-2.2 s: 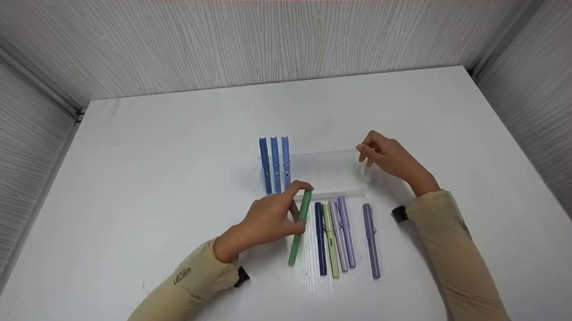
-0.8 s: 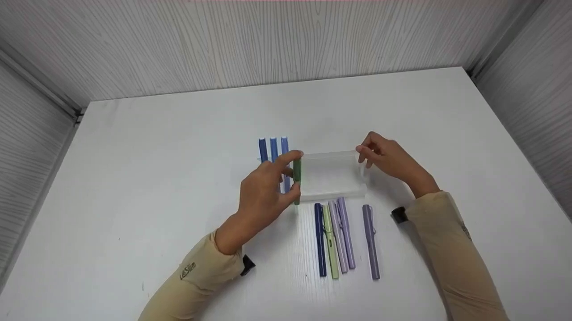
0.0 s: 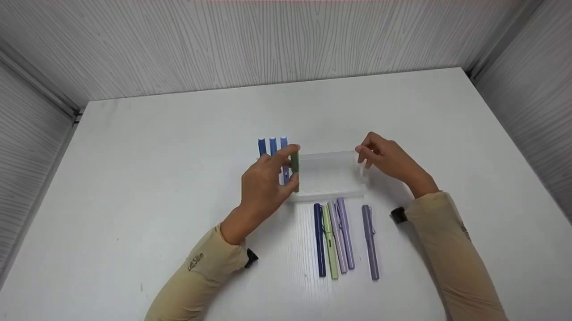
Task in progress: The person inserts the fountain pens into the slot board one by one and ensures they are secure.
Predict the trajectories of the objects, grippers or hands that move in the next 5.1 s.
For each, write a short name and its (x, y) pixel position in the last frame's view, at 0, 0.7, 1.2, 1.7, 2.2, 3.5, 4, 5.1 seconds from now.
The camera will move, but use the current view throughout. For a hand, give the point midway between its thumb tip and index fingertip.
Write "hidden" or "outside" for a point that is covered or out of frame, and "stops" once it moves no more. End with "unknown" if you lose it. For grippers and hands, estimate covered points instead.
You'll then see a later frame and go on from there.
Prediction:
left hand: (293, 156) (294, 157) (296, 153) (295, 148) (292, 146) (318, 204) (319, 211) (318, 214)

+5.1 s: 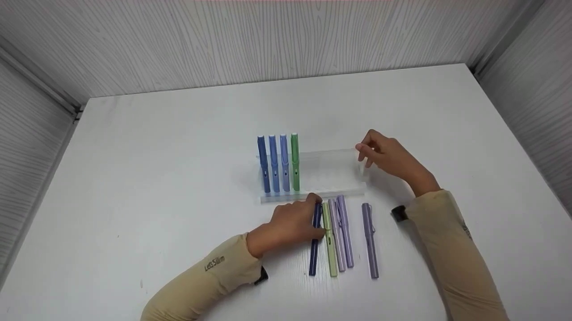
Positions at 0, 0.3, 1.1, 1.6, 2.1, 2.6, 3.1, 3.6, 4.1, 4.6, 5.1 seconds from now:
navy fountain pen: (316, 239) (314, 238) (316, 225) (313, 207) (308, 189) (307, 175) (307, 167) stops
left hand: (318, 212) (317, 212) (319, 198) (317, 184) (309, 169) (306, 158) (305, 152) (307, 151) (307, 153) (309, 152) (306, 146)

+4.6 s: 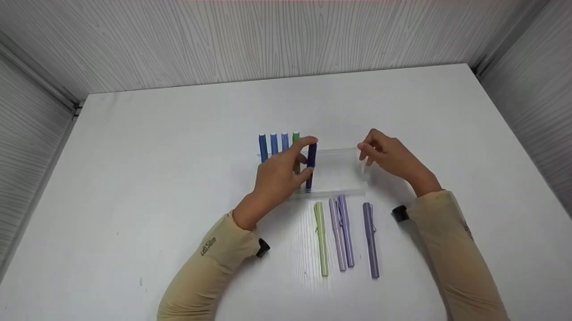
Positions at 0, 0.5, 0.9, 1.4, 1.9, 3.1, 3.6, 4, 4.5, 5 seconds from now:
left hand: (310, 150) (307, 144) (306, 141) (306, 149) (311, 165) (317, 205) (314, 211) (314, 213) (313, 211) (309, 209)

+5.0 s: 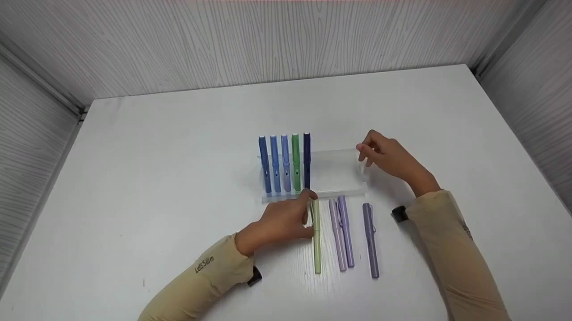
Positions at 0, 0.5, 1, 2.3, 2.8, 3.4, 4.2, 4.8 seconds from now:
pale lime fountain pen: (316, 236) (311, 232) (311, 233) (320, 206) (320, 191) (316, 176) (316, 168) (316, 169)
left hand: (309, 210) (306, 207) (307, 204) (312, 180) (312, 171) (307, 162) (308, 157) (309, 155)

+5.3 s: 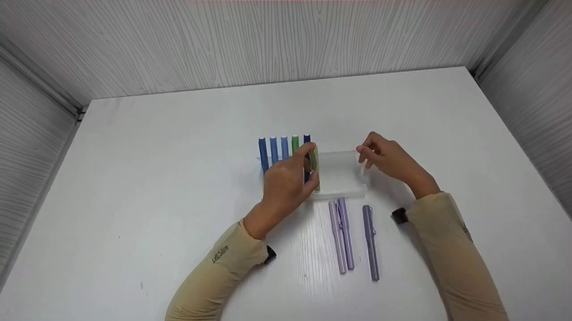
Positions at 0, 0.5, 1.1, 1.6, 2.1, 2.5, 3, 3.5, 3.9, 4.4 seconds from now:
left hand: (309, 153) (312, 150) (315, 148) (314, 146) (314, 144) (316, 148) (327, 166) (336, 193) (338, 204) (337, 208)

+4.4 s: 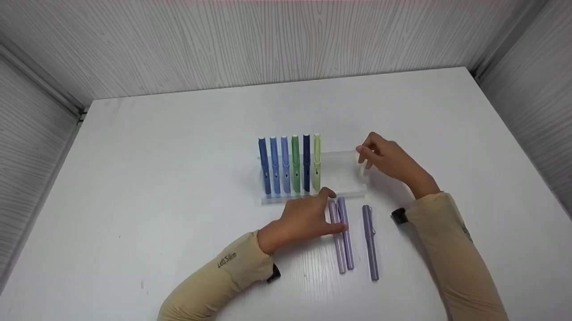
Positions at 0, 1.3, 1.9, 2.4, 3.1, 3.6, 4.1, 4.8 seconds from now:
pale pink-lilac fountain pen: (337, 237) (334, 239) (331, 238) (332, 228) (332, 206) (331, 189) (330, 174) (331, 168)
left hand: (337, 208) (333, 213) (333, 210) (337, 199) (336, 180) (333, 167) (330, 157) (329, 152)

